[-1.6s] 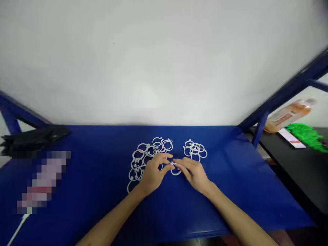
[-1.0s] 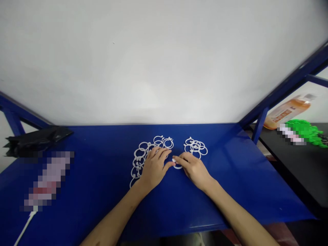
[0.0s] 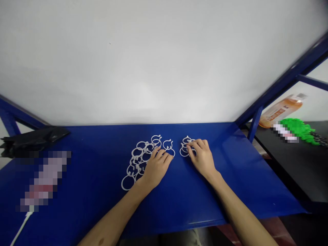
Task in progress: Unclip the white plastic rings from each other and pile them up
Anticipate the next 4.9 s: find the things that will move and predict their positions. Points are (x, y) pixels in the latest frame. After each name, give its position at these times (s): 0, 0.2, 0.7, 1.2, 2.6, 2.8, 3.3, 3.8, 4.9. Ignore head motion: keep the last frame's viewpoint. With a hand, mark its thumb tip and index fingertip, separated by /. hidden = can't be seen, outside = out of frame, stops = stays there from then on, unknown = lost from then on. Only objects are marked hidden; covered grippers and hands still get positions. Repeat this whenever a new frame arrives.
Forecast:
white plastic ring: (170, 153) (172, 153) (170, 167) (171, 171) (187, 143) (187, 142) (187, 142) (187, 142) hidden
white plastic ring: (168, 144) (168, 144) (168, 144) (168, 144) (170, 154) (172, 154) (171, 167) (169, 167) (196, 140)
left hand: (169, 158)/(172, 159) (172, 161)/(175, 165) (172, 158)/(172, 161) (172, 160)/(170, 166) (172, 159)/(172, 163) (173, 161)/(175, 165) (174, 159)/(173, 159) (171, 157)/(171, 155) (162, 152)/(163, 149)
right hand: (188, 146)/(186, 145) (178, 154)/(177, 151) (175, 162)/(175, 164) (174, 165)/(176, 170) (189, 141)/(191, 145) (178, 153)/(179, 153) (174, 162)/(173, 164) (174, 161)/(175, 164) (195, 135)/(194, 136)

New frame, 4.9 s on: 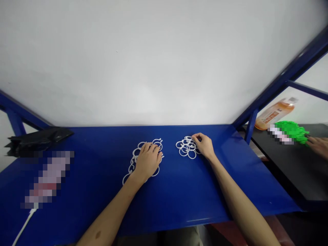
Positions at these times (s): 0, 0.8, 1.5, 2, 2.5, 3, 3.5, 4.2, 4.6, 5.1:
white plastic ring: (159, 156) (161, 158) (173, 154) (180, 157) (180, 157) (179, 158) (175, 162) (196, 141) stops
left hand: (162, 152)/(163, 149) (160, 150)/(162, 152) (168, 156)/(169, 162) (168, 159)/(172, 156) (164, 156)/(170, 148) (171, 162)/(173, 160) (165, 158)/(172, 159) (175, 168)/(176, 165) (171, 161)/(172, 164) (172, 160)/(173, 161)
right hand: (193, 136)/(193, 138) (197, 139)/(194, 136) (175, 157)/(172, 146) (179, 155)/(175, 152) (177, 159)/(174, 158) (178, 157)/(174, 158) (173, 159)/(170, 160) (198, 137)/(196, 136) (198, 137)/(197, 138) (190, 142)/(189, 140)

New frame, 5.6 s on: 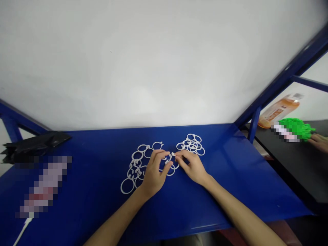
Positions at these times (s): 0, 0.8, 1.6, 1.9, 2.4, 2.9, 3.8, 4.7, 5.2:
white plastic ring: (167, 159) (173, 170) (193, 140) (199, 140) (199, 139) (199, 139) (199, 139) (199, 139) hidden
white plastic ring: (170, 170) (170, 170) (173, 169) (173, 169) (176, 162) (178, 163) (173, 161) (173, 170) (201, 142)
left hand: (169, 160)/(169, 154) (168, 165)/(169, 170) (175, 172)/(173, 166) (172, 172)/(172, 172) (172, 167)/(173, 169) (171, 166)/(174, 169) (174, 166)/(171, 155) (167, 164)/(170, 158) (170, 170)/(169, 156)
right hand: (176, 157)/(174, 156) (175, 168)/(171, 172) (192, 145)/(191, 145) (203, 141)/(199, 143) (206, 139)/(201, 139) (176, 159)/(174, 151) (176, 159)/(172, 157) (175, 166)/(171, 169) (203, 144)/(202, 145)

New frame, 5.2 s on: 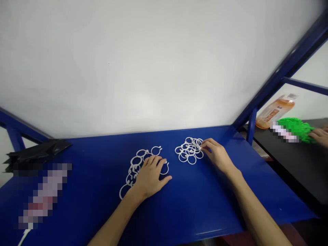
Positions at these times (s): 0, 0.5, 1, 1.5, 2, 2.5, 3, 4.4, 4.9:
white plastic ring: (163, 168) (164, 168) (168, 166) (176, 171) (177, 179) (176, 179) (178, 181) (190, 140) (188, 141)
white plastic ring: (156, 151) (156, 151) (156, 151) (156, 151) (156, 151) (156, 151) (156, 151) (160, 157) (166, 160)
left hand: (169, 175)/(167, 160) (166, 173)/(167, 161) (172, 171)/(169, 162) (174, 169)/(174, 170) (173, 169)/(173, 174) (171, 170)/(172, 175) (173, 173)/(173, 178) (160, 161)/(166, 161) (172, 167)/(170, 174)
right hand: (201, 148)/(200, 149) (205, 150)/(201, 149) (201, 147)/(198, 144) (178, 168)/(175, 169) (177, 173)/(173, 175) (176, 173)/(173, 175) (176, 176)/(176, 181) (190, 133)/(187, 135) (172, 162)/(172, 165)

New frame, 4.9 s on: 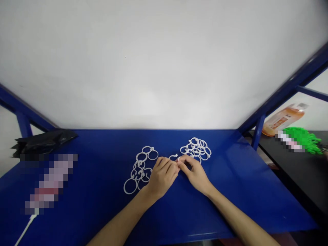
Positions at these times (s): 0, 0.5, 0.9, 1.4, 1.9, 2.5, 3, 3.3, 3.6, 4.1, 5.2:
white plastic ring: (173, 159) (179, 175) (177, 169) (193, 143) (187, 142) (187, 142) (187, 142) (187, 142) (187, 142) (187, 142) hidden
white plastic ring: (153, 155) (153, 155) (153, 155) (153, 155) (153, 155) (163, 157) (170, 164) (172, 165) (174, 164) (176, 177) (190, 154)
white plastic ring: (147, 150) (147, 150) (147, 150) (147, 150) (147, 150) (147, 150) (147, 150) (147, 150) (147, 150) (147, 150) (167, 161)
left hand: (178, 167)/(177, 173) (175, 164)/(176, 166) (173, 162)/(176, 166) (153, 153)/(153, 148) (152, 152)/(153, 146) (162, 155)/(161, 153) (161, 155)/(164, 150) (171, 173)/(171, 170) (171, 165)/(171, 164) (170, 167)/(171, 175) (169, 159)/(169, 157)
right hand: (178, 161)/(178, 165) (181, 169)/(175, 172) (178, 167)/(175, 169) (190, 141)/(190, 142) (191, 143)/(190, 144) (180, 160)/(177, 156) (175, 165)/(172, 162) (176, 167)/(173, 167) (176, 164)/(174, 165) (177, 170)/(175, 177) (187, 155)/(181, 152)

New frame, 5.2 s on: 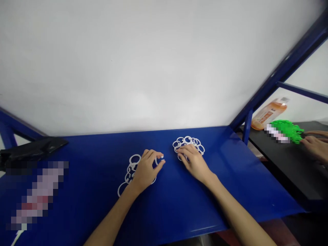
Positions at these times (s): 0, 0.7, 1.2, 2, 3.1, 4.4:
white plastic ring: (159, 161) (170, 168) (169, 167) (171, 169) (201, 155) (202, 156)
white plastic ring: (152, 178) (152, 178) (152, 178) (152, 178) (161, 173) (170, 178)
left hand: (163, 159)/(163, 157) (166, 164)/(165, 168) (165, 162)/(161, 167) (163, 168)/(163, 168) (158, 169)/(157, 170) (164, 170)/(167, 173)
right hand: (180, 154)/(175, 151) (165, 176)/(165, 165) (171, 165)/(167, 162) (175, 165)/(167, 165) (203, 153)/(205, 154) (170, 173)/(169, 176)

